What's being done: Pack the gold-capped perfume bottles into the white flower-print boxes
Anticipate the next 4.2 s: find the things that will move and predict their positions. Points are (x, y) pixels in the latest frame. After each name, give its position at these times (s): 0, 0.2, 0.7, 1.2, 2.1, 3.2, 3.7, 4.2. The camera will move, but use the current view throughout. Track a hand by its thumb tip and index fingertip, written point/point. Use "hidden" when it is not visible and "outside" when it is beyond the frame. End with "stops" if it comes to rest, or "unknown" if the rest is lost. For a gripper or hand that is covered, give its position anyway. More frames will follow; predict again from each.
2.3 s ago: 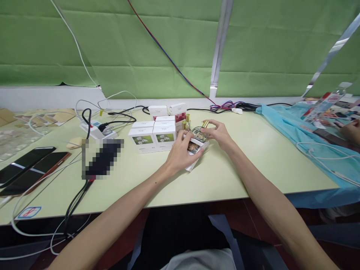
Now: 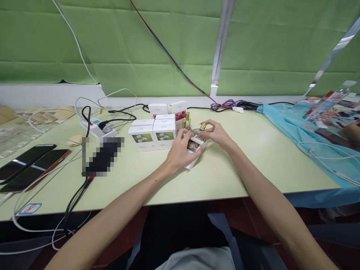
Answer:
right hand: (197, 134)/(200, 126) (196, 134)/(200, 126) (196, 134)/(200, 127) (195, 133)/(200, 127) (200, 123)/(200, 127) stops

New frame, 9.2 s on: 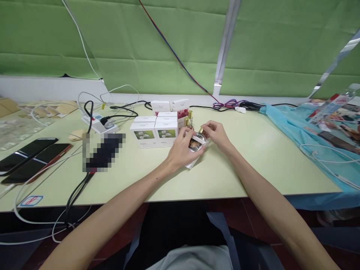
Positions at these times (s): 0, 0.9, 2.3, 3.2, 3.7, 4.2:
right hand: (201, 127)/(203, 130) (202, 127)/(203, 130) (203, 121)/(203, 125) stops

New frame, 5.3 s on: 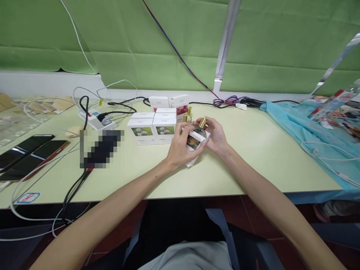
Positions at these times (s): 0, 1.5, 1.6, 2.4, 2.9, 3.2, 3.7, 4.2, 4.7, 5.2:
right hand: (205, 116)/(202, 119) (204, 114)/(201, 120) (204, 115)/(202, 120) (205, 117)/(203, 121) (205, 117)/(204, 122) (205, 116)/(203, 122) (204, 115)/(202, 122) (203, 114)/(201, 122) (202, 114)/(200, 122) (205, 109)/(200, 122)

